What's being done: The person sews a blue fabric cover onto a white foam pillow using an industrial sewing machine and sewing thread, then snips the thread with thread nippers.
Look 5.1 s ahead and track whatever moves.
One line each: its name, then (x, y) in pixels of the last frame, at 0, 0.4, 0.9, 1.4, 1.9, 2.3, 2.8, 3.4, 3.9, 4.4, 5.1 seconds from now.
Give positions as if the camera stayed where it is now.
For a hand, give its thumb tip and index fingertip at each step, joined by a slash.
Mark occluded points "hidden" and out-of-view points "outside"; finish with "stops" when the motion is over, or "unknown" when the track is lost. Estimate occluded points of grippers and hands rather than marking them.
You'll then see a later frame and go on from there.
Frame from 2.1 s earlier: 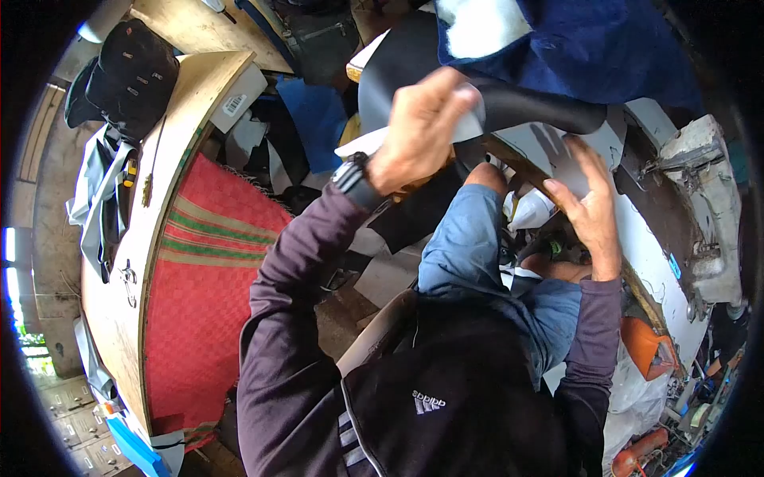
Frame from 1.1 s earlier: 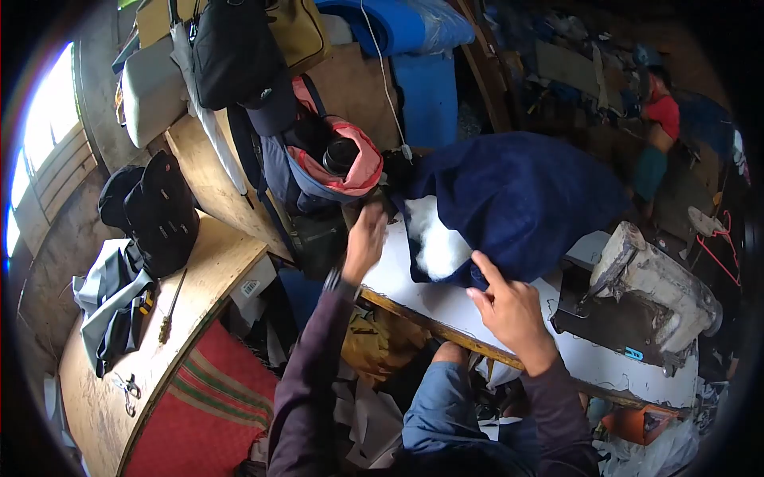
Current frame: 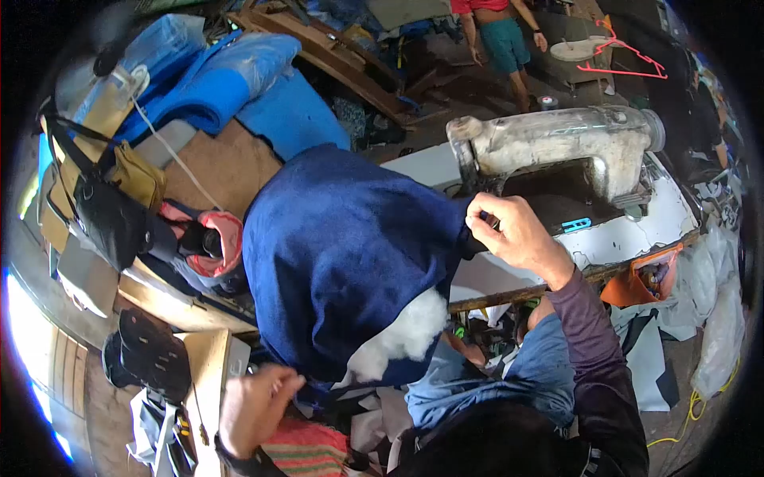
white pillow in blue fabric cover: (352, 262) (367, 274) (350, 259) (440, 243) (377, 270) (366, 302) (365, 308) (361, 317) (357, 318) (357, 318) (362, 324)
left hand: (299, 377)/(293, 378) (461, 195)/(461, 182) (256, 237)/(253, 227) (374, 331)/(325, 296) (318, 301)/(301, 269) (368, 190)/(370, 180) (453, 229)/(439, 210) (491, 231)/(488, 228) (491, 229)/(478, 234) (466, 201)/(454, 205) (465, 207)/(450, 203)
right hand: (470, 220)/(475, 220) (492, 238)/(491, 233) (446, 262)/(443, 240) (577, 239)/(573, 229) (427, 214)/(423, 207) (431, 216)/(425, 218) (468, 209)/(468, 200) (499, 284)/(502, 280) (488, 282)/(493, 273) (501, 260)/(500, 255) (477, 249)/(470, 233)

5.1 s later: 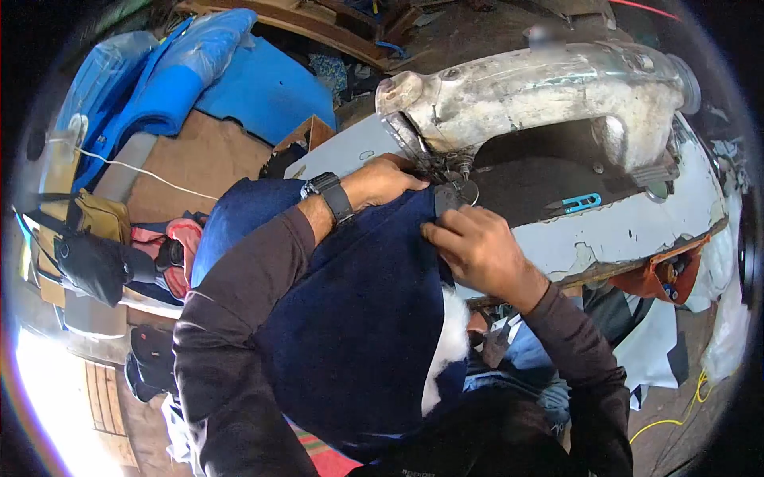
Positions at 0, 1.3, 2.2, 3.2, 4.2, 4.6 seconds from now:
white pillow in blue fabric cover: (340, 316) (369, 288) (375, 295) (337, 303) (334, 310) (335, 314)
left hand: (431, 186)/(415, 177) (414, 180)/(405, 176) (402, 175)/(394, 177) (434, 260)/(444, 240) (429, 265)/(443, 252) (431, 264)/(439, 254)
right hand: (441, 250)/(428, 232) (477, 228)/(464, 217) (473, 229)/(463, 220) (666, 42)/(657, 29) (667, 136)/(662, 130) (480, 197)/(474, 184)

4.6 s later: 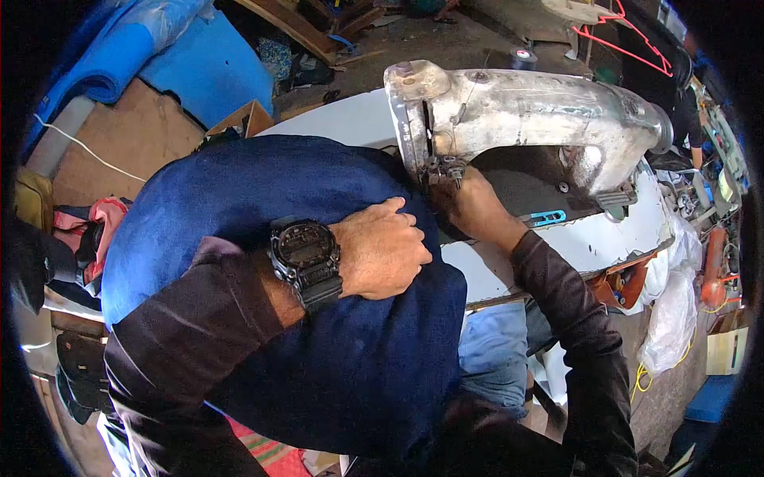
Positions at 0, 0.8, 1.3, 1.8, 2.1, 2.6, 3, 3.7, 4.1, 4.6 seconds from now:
white pillow in blue fabric cover: (292, 328) (391, 291) (344, 291) (259, 319) (367, 377) (335, 278) (374, 281) (341, 266) (326, 267) (322, 338)
orange thread pouch: (618, 286) (626, 285) (607, 266) (615, 285) stops
left hand: (405, 272)/(409, 261) (409, 266)/(422, 254) (312, 210)/(324, 180) (150, 295)/(144, 250) (348, 389)/(392, 356) (439, 308)/(408, 270) (392, 295)/(410, 256) (420, 312)/(433, 288) (425, 323)/(411, 321) (431, 286)/(427, 257)
right hand: (445, 204)/(441, 189) (646, 301)/(640, 296) (651, 265)/(639, 251) (589, 302)/(584, 296) (494, 352)/(490, 339) (405, 348)/(394, 315) (463, 334)/(469, 310) (443, 259)/(439, 248) (442, 269)/(433, 248) (447, 268)/(437, 254)

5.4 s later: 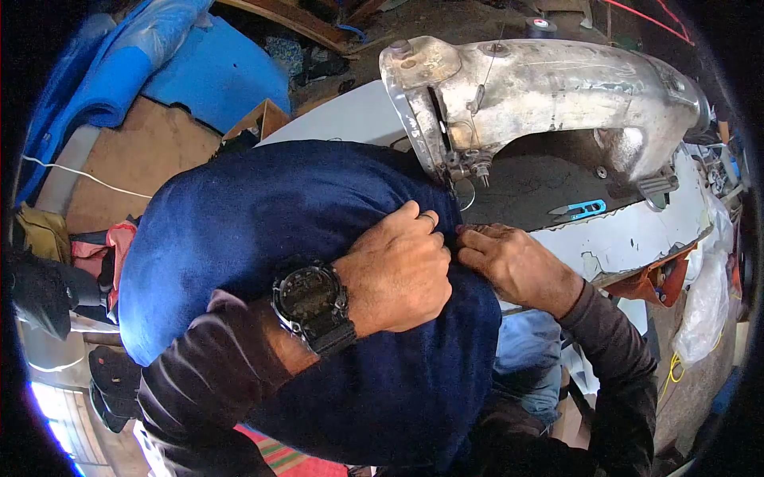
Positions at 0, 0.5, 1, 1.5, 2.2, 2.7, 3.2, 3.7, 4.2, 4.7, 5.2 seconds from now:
white pillow in blue fabric cover: (304, 274) (308, 270) (306, 277) (341, 300) (357, 314) (359, 314) (364, 304) (301, 277) (287, 285) (284, 274) (272, 253)
left hand: (433, 287)/(418, 273) (433, 276)/(420, 259) (432, 263)/(419, 250) (368, 142)/(362, 145) (395, 168)/(383, 171) (402, 164)/(386, 167) (403, 157)/(384, 161) (180, 170)/(183, 153) (171, 207)/(181, 196) (194, 202)/(192, 168) (206, 158)/(212, 178)
right hand: (476, 269)/(467, 256) (475, 259)/(465, 247) (476, 249)/(462, 234) (475, 251)/(459, 238) (473, 250)/(461, 239) (474, 234)/(461, 223) (470, 228)/(459, 216) (477, 220)/(461, 202) (484, 219)/(421, 188) (221, 93)/(230, 94) (240, 195)/(253, 205)

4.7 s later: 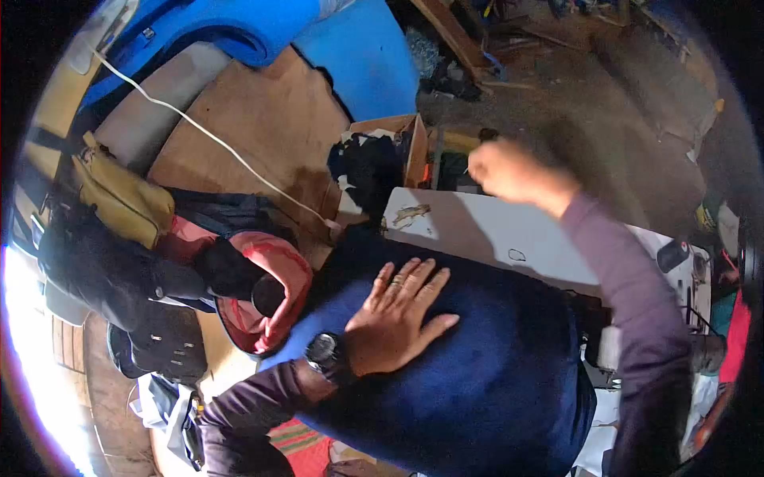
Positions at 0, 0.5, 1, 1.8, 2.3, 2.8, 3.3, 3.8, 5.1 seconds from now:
white pillow in blue fabric cover: (454, 364) (430, 329) stops
white power cord with plug: (215, 141) (215, 141) (215, 141) (215, 141) (215, 141) (215, 141) (215, 141) (215, 141) (299, 141)
white extension socket with cable: hidden hidden hidden hidden hidden hidden hidden (423, 171) (462, 189)
left hand: (449, 322)/(442, 269) (434, 239)/(419, 250) (371, 214)/(374, 218) (385, 221)/(387, 226) (415, 163)/(413, 166) (442, 195)/(440, 198) (443, 188)/(443, 189) (442, 154)/(447, 153) (475, 173)/(468, 171)
right hand: (476, 175)/(478, 178) (419, 260)/(424, 270) (468, 237)/(468, 218) (461, 241)/(456, 216) (462, 239)/(456, 216) (460, 228)/(459, 214) (465, 227)/(464, 218) (463, 231)/(457, 212) (466, 182)/(469, 181)

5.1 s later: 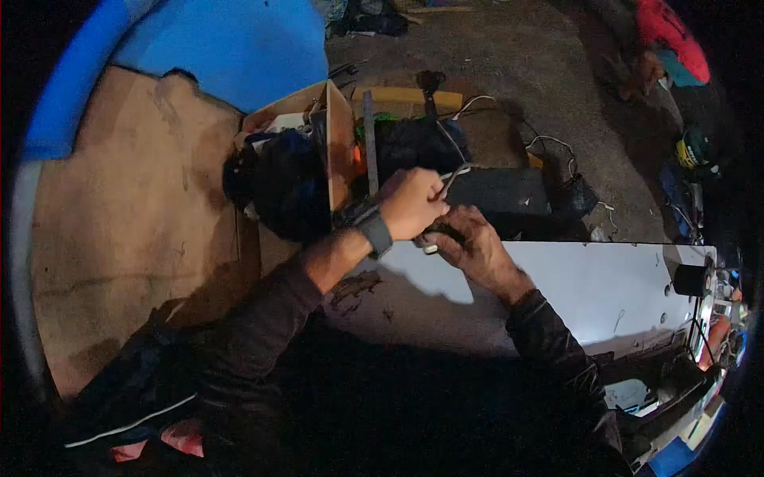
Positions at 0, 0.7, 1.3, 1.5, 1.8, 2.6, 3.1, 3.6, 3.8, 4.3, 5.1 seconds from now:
white pillow in blue fabric cover: (400, 411) (400, 411) (400, 411) (400, 411) (464, 439) (475, 451) (444, 444) (456, 440) (465, 439) (472, 459) (440, 431)
white power cord with plug: (137, 422) (245, 359) hidden hidden hidden hidden hidden hidden hidden hidden hidden
white extension socket with cable: (430, 244) (427, 181) (451, 177) (451, 177) (451, 177) hidden hidden hidden hidden hidden hidden
left hand: (447, 206)/(434, 201) (427, 185)/(428, 176) (462, 327)/(452, 303) (532, 456)/(524, 430) outside/(565, 468) outside (573, 473)/(579, 455) (575, 473)/(582, 450) (578, 473)/(585, 451) outside outside
right hand: (436, 235)/(439, 221) (487, 204)/(493, 207) (480, 211)/(488, 209) (442, 432)/(468, 397) outside (583, 468)/(586, 456) outside outside outside outside outside/(551, 476)

